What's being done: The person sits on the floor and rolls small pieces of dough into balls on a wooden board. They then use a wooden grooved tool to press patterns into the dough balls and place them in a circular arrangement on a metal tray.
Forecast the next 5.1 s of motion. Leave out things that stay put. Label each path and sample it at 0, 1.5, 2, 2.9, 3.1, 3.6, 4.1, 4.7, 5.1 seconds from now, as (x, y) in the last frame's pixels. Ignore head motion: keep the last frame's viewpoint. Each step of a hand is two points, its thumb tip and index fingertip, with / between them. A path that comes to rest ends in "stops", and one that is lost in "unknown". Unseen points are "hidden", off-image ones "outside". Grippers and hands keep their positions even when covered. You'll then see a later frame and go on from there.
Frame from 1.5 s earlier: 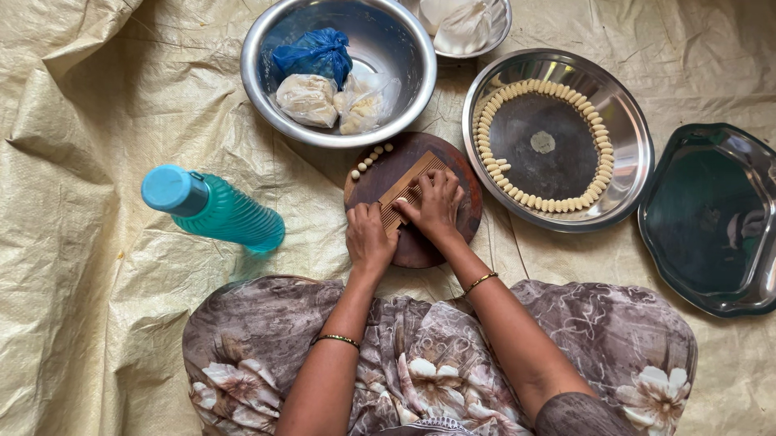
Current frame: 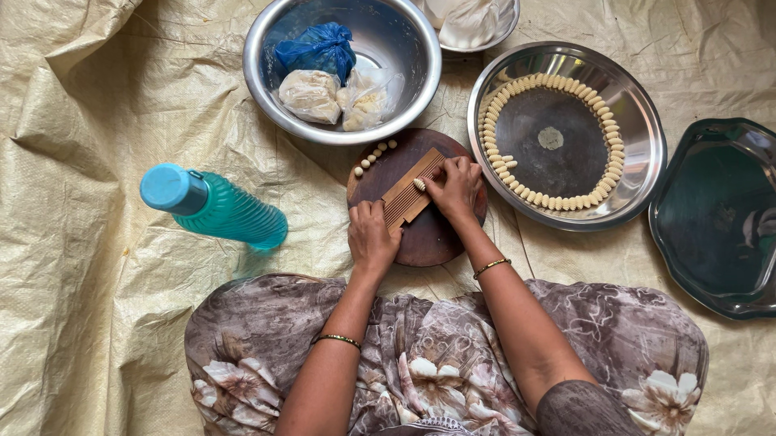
small cream dough piece: (420, 184) (433, 182) (533, 162) (518, 171) (517, 172) stops
right hand: (420, 181)/(438, 177) (431, 169)/(431, 170) (537, 158)/(536, 153) (522, 169)/(522, 165) (521, 169)/(521, 167) (524, 170)/(520, 168) (525, 159)/(521, 155) (366, 176)/(361, 164) (369, 175)/(373, 165)

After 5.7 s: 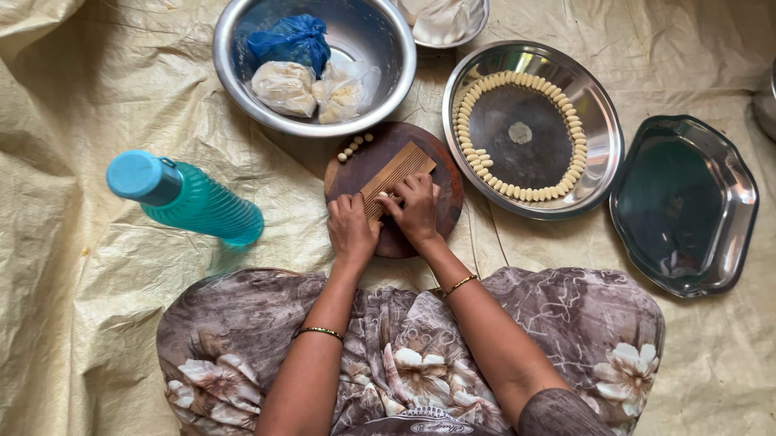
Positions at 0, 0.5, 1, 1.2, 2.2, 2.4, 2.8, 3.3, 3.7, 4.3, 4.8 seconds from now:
small cream dough piece: (383, 195) (380, 200) (381, 199) (383, 194) (393, 187) (397, 184) (399, 182) (400, 182) (412, 179) (508, 172) (493, 173)
right hand: (376, 199)/(389, 194) (372, 203)/(390, 197) (371, 202)/(395, 172) (376, 195)/(401, 172) (392, 181)/(414, 170) (396, 178)/(419, 168) (399, 176)/(421, 163) (400, 167)/(407, 164) (411, 170)/(413, 170) (514, 167)/(514, 167) (499, 168)/(499, 168)

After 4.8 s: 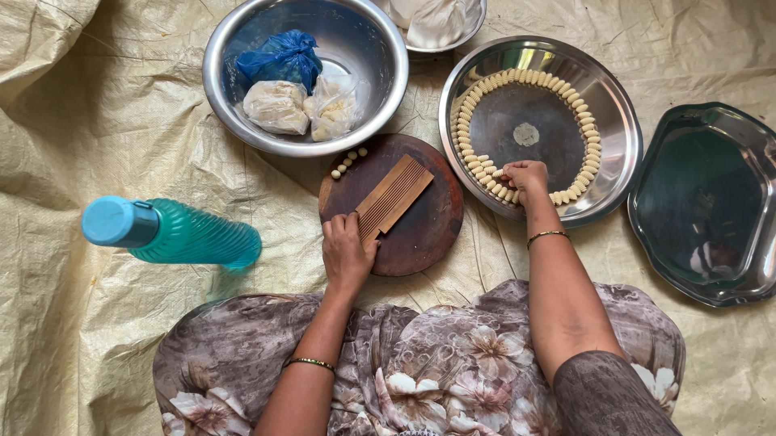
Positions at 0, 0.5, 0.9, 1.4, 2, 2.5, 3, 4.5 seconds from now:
right hand: (505, 168)/(504, 167) (504, 165)/(504, 164) (502, 168)/(503, 169) (506, 163)/(504, 170) (505, 171)/(502, 173) (512, 173)/(500, 167) (510, 171)/(507, 159) (337, 177)/(333, 170)

